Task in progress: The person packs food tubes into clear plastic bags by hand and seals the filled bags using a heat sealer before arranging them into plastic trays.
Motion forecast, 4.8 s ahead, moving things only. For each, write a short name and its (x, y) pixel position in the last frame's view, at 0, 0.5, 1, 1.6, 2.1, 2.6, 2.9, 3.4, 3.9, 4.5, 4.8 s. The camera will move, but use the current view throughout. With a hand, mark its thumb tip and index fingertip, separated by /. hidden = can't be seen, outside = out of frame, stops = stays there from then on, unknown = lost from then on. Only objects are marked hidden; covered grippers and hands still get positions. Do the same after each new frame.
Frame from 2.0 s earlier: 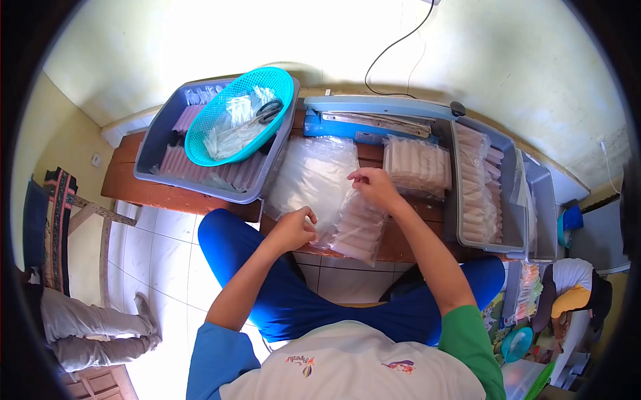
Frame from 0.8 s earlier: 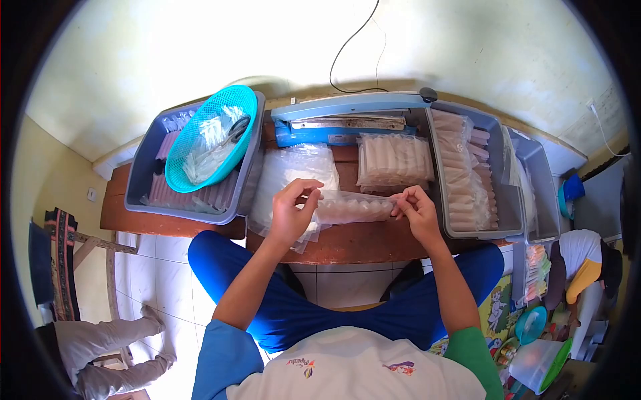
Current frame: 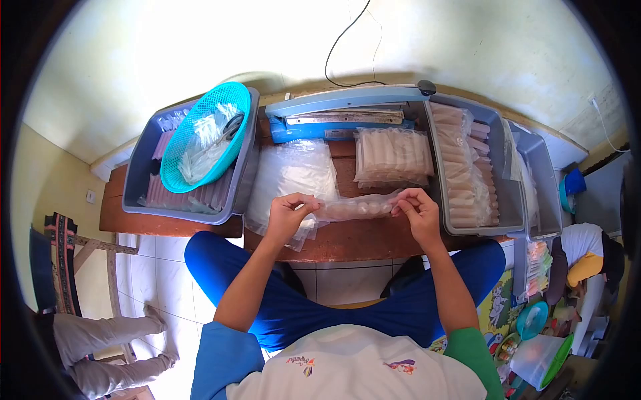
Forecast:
clear plastic bag of pinkish-brown food tubes: (357, 208) (357, 211) (350, 205) (353, 207) (351, 209) (350, 208) (351, 209) (349, 207) (350, 209) (351, 197) (361, 181)
left hand: (317, 206)/(319, 204) (316, 206)/(318, 203) (315, 199)/(317, 195) (315, 199)/(314, 198) (319, 210)/(317, 195) (317, 209)/(319, 202) (316, 206)/(318, 204) (308, 193)/(314, 192) (308, 193)/(313, 192) (305, 174)/(308, 174) (316, 140)/(319, 143)
right hand: (400, 199)/(399, 197) (388, 216)/(392, 190) (387, 193)/(386, 190) (384, 208)/(383, 198) (389, 208)/(384, 203) (387, 207)/(386, 198) (389, 207)/(386, 202) (392, 197)/(387, 198) (393, 197)/(389, 201) (400, 181)/(397, 189) (407, 148)/(404, 156)

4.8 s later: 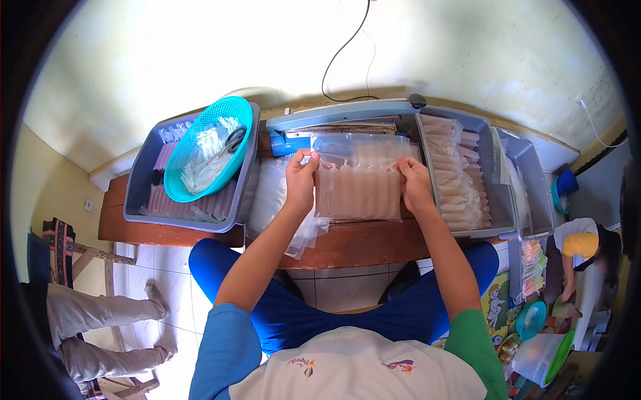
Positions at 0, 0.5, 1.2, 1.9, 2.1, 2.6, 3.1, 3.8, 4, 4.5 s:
clear plastic bag of pinkish-brown food tubes: (358, 190) (363, 167) (366, 149) stops
left hand: (316, 152)/(318, 155) (329, 137)/(333, 141) (333, 126)/(326, 123) (321, 123)/(326, 128) (332, 125)/(338, 135) (339, 127)/(349, 132) (340, 134)/(344, 137) (341, 131)/(345, 133) (342, 130)/(348, 133) (340, 132)/(343, 135)
right hand: (400, 158)/(397, 166) (396, 141)/(394, 146) (393, 126)/(392, 129) (391, 122)/(392, 128) (390, 122)/(392, 128) (391, 125)/(391, 130) (392, 123)/(393, 129) (407, 122)/(412, 117) (418, 117)/(417, 96) (417, 125)/(416, 107)

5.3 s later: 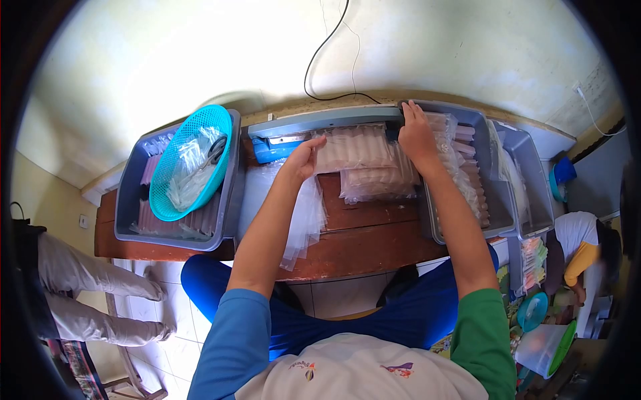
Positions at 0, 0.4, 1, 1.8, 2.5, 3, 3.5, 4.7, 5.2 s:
clear plastic bag of pinkish-brown food tubes: (353, 150) (344, 151) (345, 151) (345, 151) (345, 151) (345, 151) (345, 151) (345, 150) (348, 175)
left hand: (322, 136)/(324, 138) (317, 137)/(320, 139) (315, 137)/(319, 139) (318, 139)/(321, 140) (318, 139)/(322, 141) (318, 139)/(322, 141) (318, 139)/(322, 140) (320, 138)/(325, 139) (323, 169)/(326, 162)
right hand: (408, 123)/(406, 103) (407, 122)/(406, 103) (405, 125)/(405, 106) (406, 126)/(405, 107) (406, 126)/(405, 107) (406, 126)/(405, 107) (406, 127)/(405, 107) (368, 140)/(376, 130) (380, 176)/(379, 157)

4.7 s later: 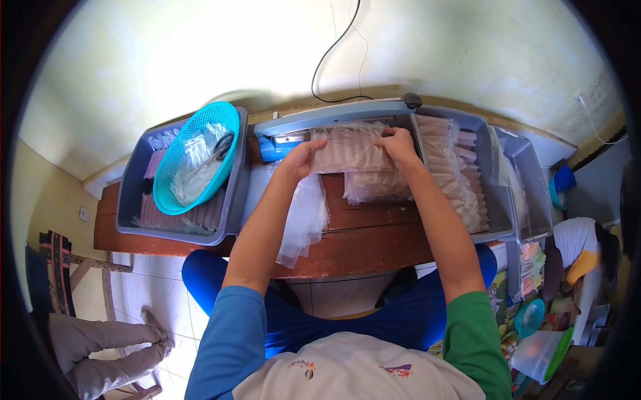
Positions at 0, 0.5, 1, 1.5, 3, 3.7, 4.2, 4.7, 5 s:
clear plastic bag of pinkish-brown food tubes: (350, 151) (352, 175) (344, 218) (339, 222) (338, 223) (338, 222) (338, 223) (333, 226) (333, 226)
left hand: (326, 138)/(330, 140) (328, 168)/(332, 162) (320, 226)/(322, 211) (327, 222)/(326, 217) (327, 216)/(327, 212) (325, 218)/(322, 209) (326, 218)/(326, 214) (329, 219)/(328, 213) (333, 221)/(329, 214)
right hand: (373, 142)/(381, 133) (383, 177)/(383, 158) (373, 229)/(371, 213) (352, 224)/(356, 211) (355, 216)/(355, 213) (355, 217)/(355, 213) (354, 222)/(356, 209) (338, 218)/(340, 213) (338, 215)/(342, 212)

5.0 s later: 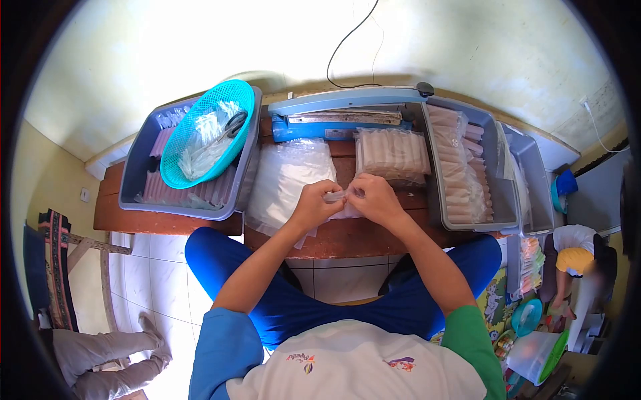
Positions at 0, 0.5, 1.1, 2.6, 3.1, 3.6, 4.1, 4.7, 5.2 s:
clear plastic bag of pinkish-brown food tubes: (345, 205) (344, 204) (343, 205) (341, 202) (341, 201) (342, 203) (344, 201) (352, 200) (369, 194)
left hand: (345, 200)/(341, 193) (343, 200)/(343, 197) (343, 199)/(338, 190) (333, 196)/(337, 176) (336, 195)/(337, 183) (341, 197)/(343, 179) (332, 195)/(330, 180) (340, 214)/(338, 196) (342, 186)/(351, 181)
right hand: (350, 194)/(354, 191) (350, 197)/(352, 192) (348, 198)/(349, 191) (344, 194)/(348, 191) (345, 199)/(350, 193) (346, 197)/(345, 190) (357, 198)/(360, 180) (369, 214)/(375, 195) (393, 186)/(395, 177)

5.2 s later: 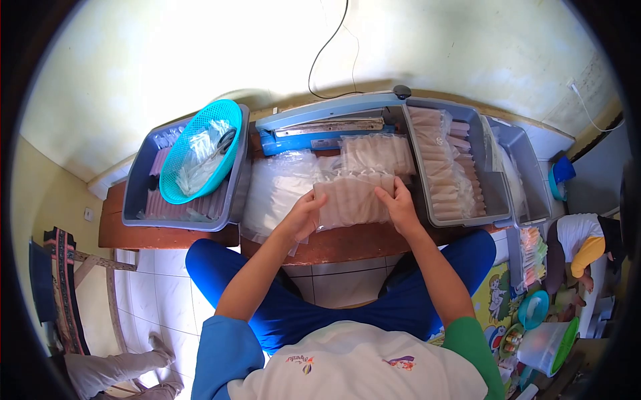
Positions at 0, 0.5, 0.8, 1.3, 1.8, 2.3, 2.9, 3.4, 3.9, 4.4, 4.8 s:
clear plastic bag of pinkish-brown food tubes: (353, 198) (374, 147) (374, 147) (375, 148) (376, 147) (377, 148) (375, 147) (377, 144) (385, 131) (453, 164) (454, 176)
left hand: (326, 192)/(336, 187) (351, 141)/(348, 135) (353, 147)/(347, 139) (350, 151)/(342, 137) (357, 162)/(348, 139) (355, 172)/(346, 144) (352, 161)/(342, 146) (361, 146)/(354, 141) (368, 132)/(363, 122) (440, 158)/(440, 148) (438, 161)/(444, 150)
right hand: (376, 188)/(378, 179) (396, 140)/(410, 125) (401, 141)/(411, 122) (399, 166)/(403, 149) (395, 171)/(398, 149) (392, 179)/(394, 155) (394, 178)/(396, 156) (403, 160)/(397, 151) (416, 150)/(413, 141) (462, 195)/(463, 191) (466, 194)/(470, 187)

